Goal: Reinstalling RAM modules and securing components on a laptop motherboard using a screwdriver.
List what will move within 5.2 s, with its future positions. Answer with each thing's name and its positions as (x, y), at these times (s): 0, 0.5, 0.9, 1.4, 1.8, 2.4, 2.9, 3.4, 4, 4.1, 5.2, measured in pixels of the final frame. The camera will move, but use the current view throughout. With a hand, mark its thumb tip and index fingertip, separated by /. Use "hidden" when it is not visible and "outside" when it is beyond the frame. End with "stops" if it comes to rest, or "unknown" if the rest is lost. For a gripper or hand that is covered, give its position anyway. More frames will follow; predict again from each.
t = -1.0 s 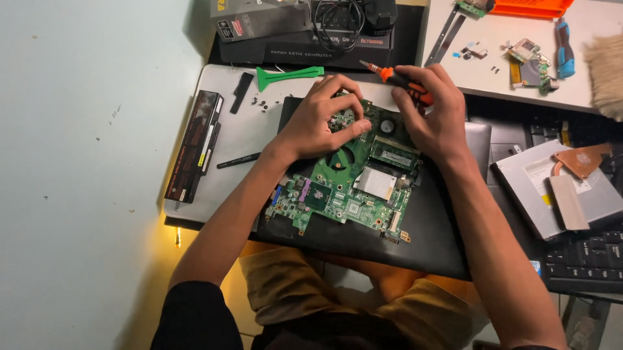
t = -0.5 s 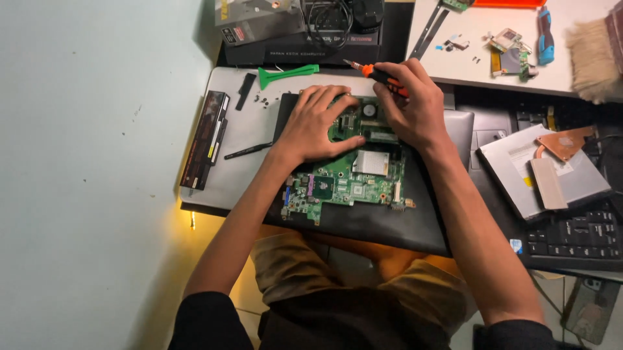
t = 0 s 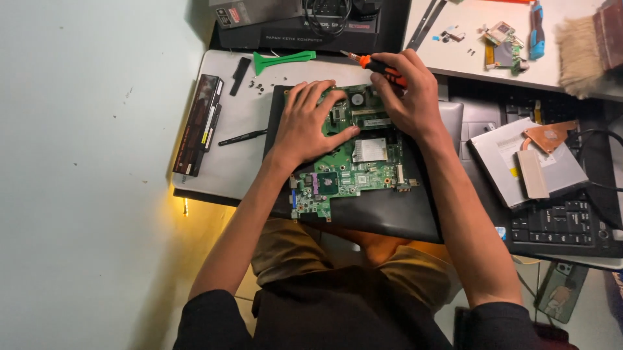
orange and black screwdriver: (375, 66) (381, 67) (386, 64) (384, 64) (384, 64) (384, 65) (389, 66) (277, 73) (255, 148) (260, 146) (231, 146)
left hand: (358, 129)/(344, 97) (358, 131)/(346, 96) (363, 125)/(353, 98) (363, 156)/(361, 132) (364, 155)/(363, 132) (363, 150)/(358, 146) (351, 77)/(347, 83) (287, 21)/(293, 57) (252, 148)/(250, 130) (251, 145)/(255, 133) (352, 62)/(330, 78)
right hand: (374, 75)/(374, 58) (377, 73)/(377, 58) (383, 69)/(383, 52) (383, 68)/(384, 53) (382, 69)/(383, 54) (382, 69)/(383, 54) (393, 69)/(392, 53) (380, 76)/(391, 53) (386, 71)/(390, 62) (392, 64)/(394, 58) (388, 74)/(386, 68)

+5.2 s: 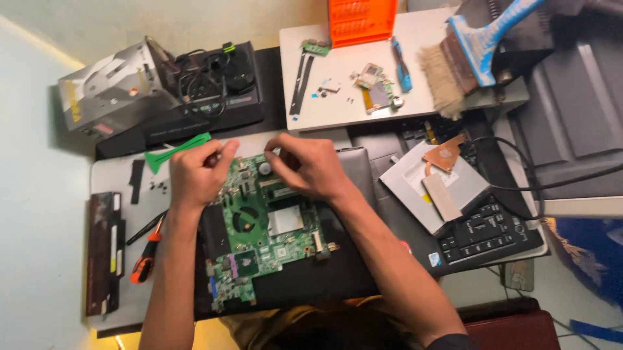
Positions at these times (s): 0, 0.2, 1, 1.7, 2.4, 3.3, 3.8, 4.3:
small circuit card module: (370, 76) (370, 76) (370, 76) (332, 95) (274, 149) (289, 142) (283, 147) (271, 175)
left hand: (238, 144)/(221, 167) (231, 143)/(218, 170) (208, 145)/(197, 179) (213, 141)/(201, 169) (173, 158)/(192, 174) (186, 166)/(198, 175) (219, 167)/(212, 172) (227, 186)/(221, 191)
right hand: (270, 156)/(265, 152) (264, 162)/(262, 161) (359, 101)/(371, 81) (343, 98)/(337, 100) (279, 151)/(272, 156) (293, 146)/(285, 139) (283, 150)/(282, 151) (265, 181)/(268, 170)

